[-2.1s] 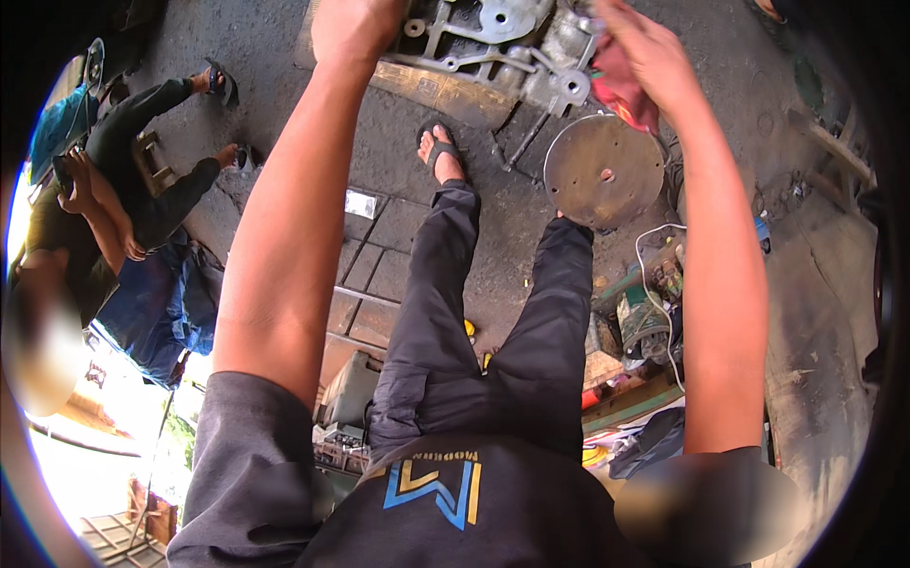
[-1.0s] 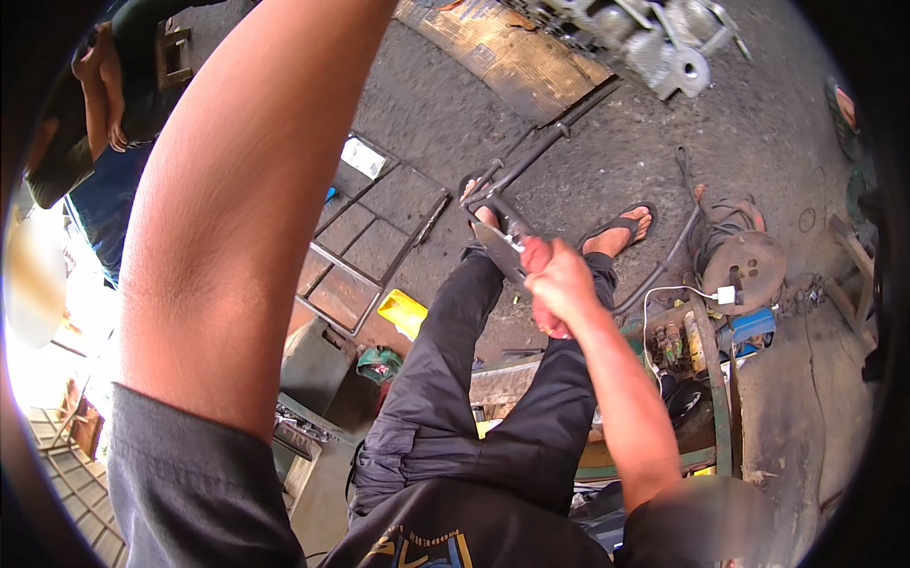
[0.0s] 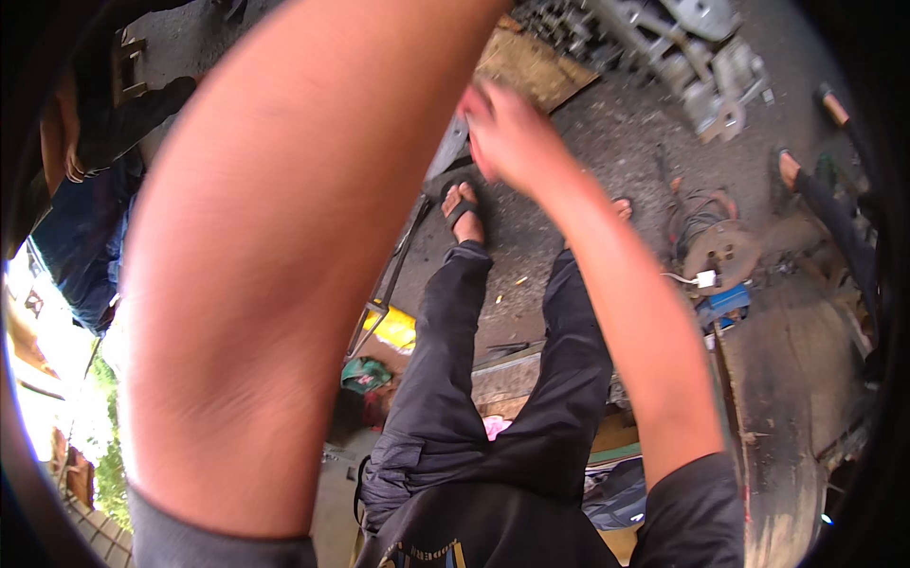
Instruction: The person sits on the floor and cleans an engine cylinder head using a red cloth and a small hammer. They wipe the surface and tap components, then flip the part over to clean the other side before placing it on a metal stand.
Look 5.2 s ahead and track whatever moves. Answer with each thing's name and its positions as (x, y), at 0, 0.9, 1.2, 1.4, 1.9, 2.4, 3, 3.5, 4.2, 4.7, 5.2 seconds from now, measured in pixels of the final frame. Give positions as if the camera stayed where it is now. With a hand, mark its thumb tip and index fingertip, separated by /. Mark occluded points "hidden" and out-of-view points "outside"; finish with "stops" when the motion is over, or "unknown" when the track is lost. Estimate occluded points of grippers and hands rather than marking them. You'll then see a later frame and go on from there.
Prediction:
metal engine cylinder head: (661, 54) outside (612, 15) (605, 11) (607, 0) (623, 11) hidden (169, 406) (127, 387) (136, 395) (136, 395)
metal stand with round disc top: (448, 146) (402, 111) stops
red cloth: (476, 125) outside outside outside outside hidden hidden hidden hidden hidden hidden
left hand: outside (577, 161)/(601, 176) (671, 117)/(706, 95) (679, 115)/(709, 97) (683, 122)/(690, 86) (680, 155)/(693, 129) (376, 541)/(524, 419) (167, 417)/(227, 386) (136, 421)/(215, 412) (230, 519)/(259, 497) (617, 400)/(634, 400)
right hand: (470, 113)/(473, 103) outside outside outside outside unknown

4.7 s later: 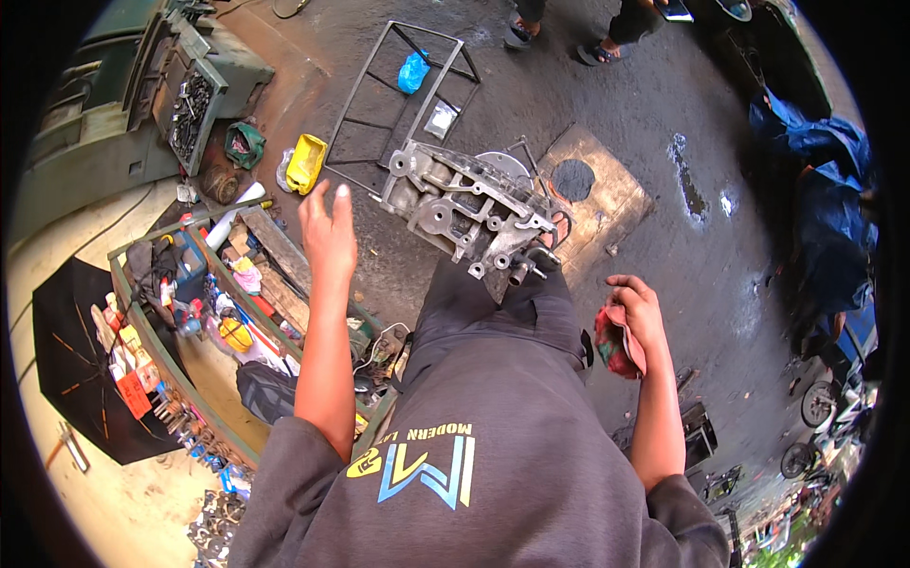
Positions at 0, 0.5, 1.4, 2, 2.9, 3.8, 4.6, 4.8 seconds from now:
red cloth: (616, 339) (607, 396) (584, 374) (432, 405) (398, 358) (411, 357) (400, 336) (400, 340)
left hand: (342, 191)/(325, 188) (371, 341)/(368, 354) (362, 345)/(366, 349) (419, 423)/(383, 375) (409, 361)/(415, 374) (403, 356)/(411, 366) (389, 335)/(388, 340) (391, 340)/(392, 347)
right hand: (620, 293)/(610, 284) (613, 374)/(615, 375) (580, 343)/(585, 342) (426, 316)/(396, 317) (618, 326)/(629, 326) (620, 296)/(628, 293) (592, 324)/(600, 323) (595, 322)/(603, 321)

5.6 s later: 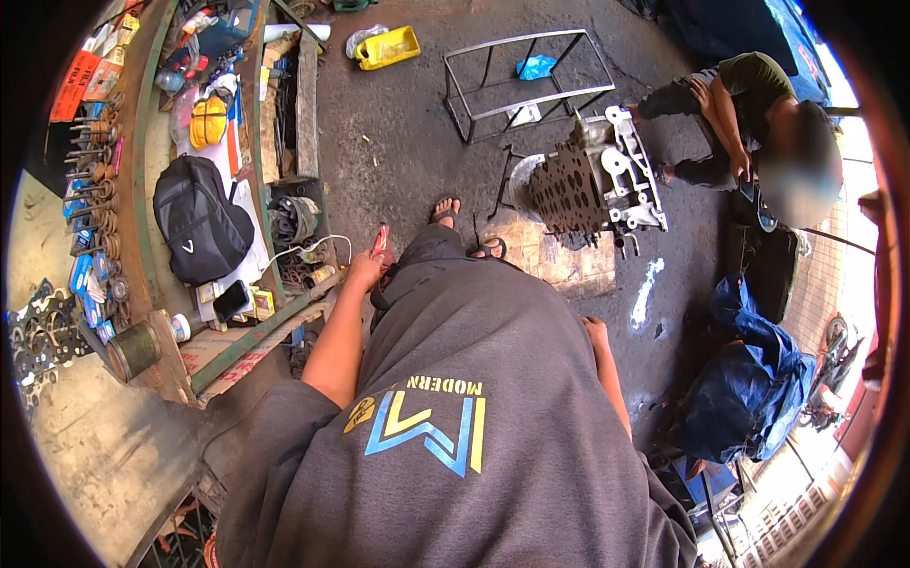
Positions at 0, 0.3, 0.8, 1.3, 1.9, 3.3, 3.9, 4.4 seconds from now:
red cloth: (381, 244) (392, 254) (414, 257) (368, 247) (293, 182) (176, 187) stops
left hand: (382, 255)/(374, 255) (396, 265)/(388, 266) (412, 275)/(409, 275) (374, 249)/(368, 260) (288, 192)/(293, 193) (287, 146)/(289, 156) (308, 34)/(304, 46) outside
right hand: (577, 314)/(575, 318) (584, 326)/(586, 330) (611, 331)/(614, 333) (580, 271)/(582, 278) (548, 238)/(552, 248) (496, 35)/(499, 47) (457, 18)/(463, 30) outside

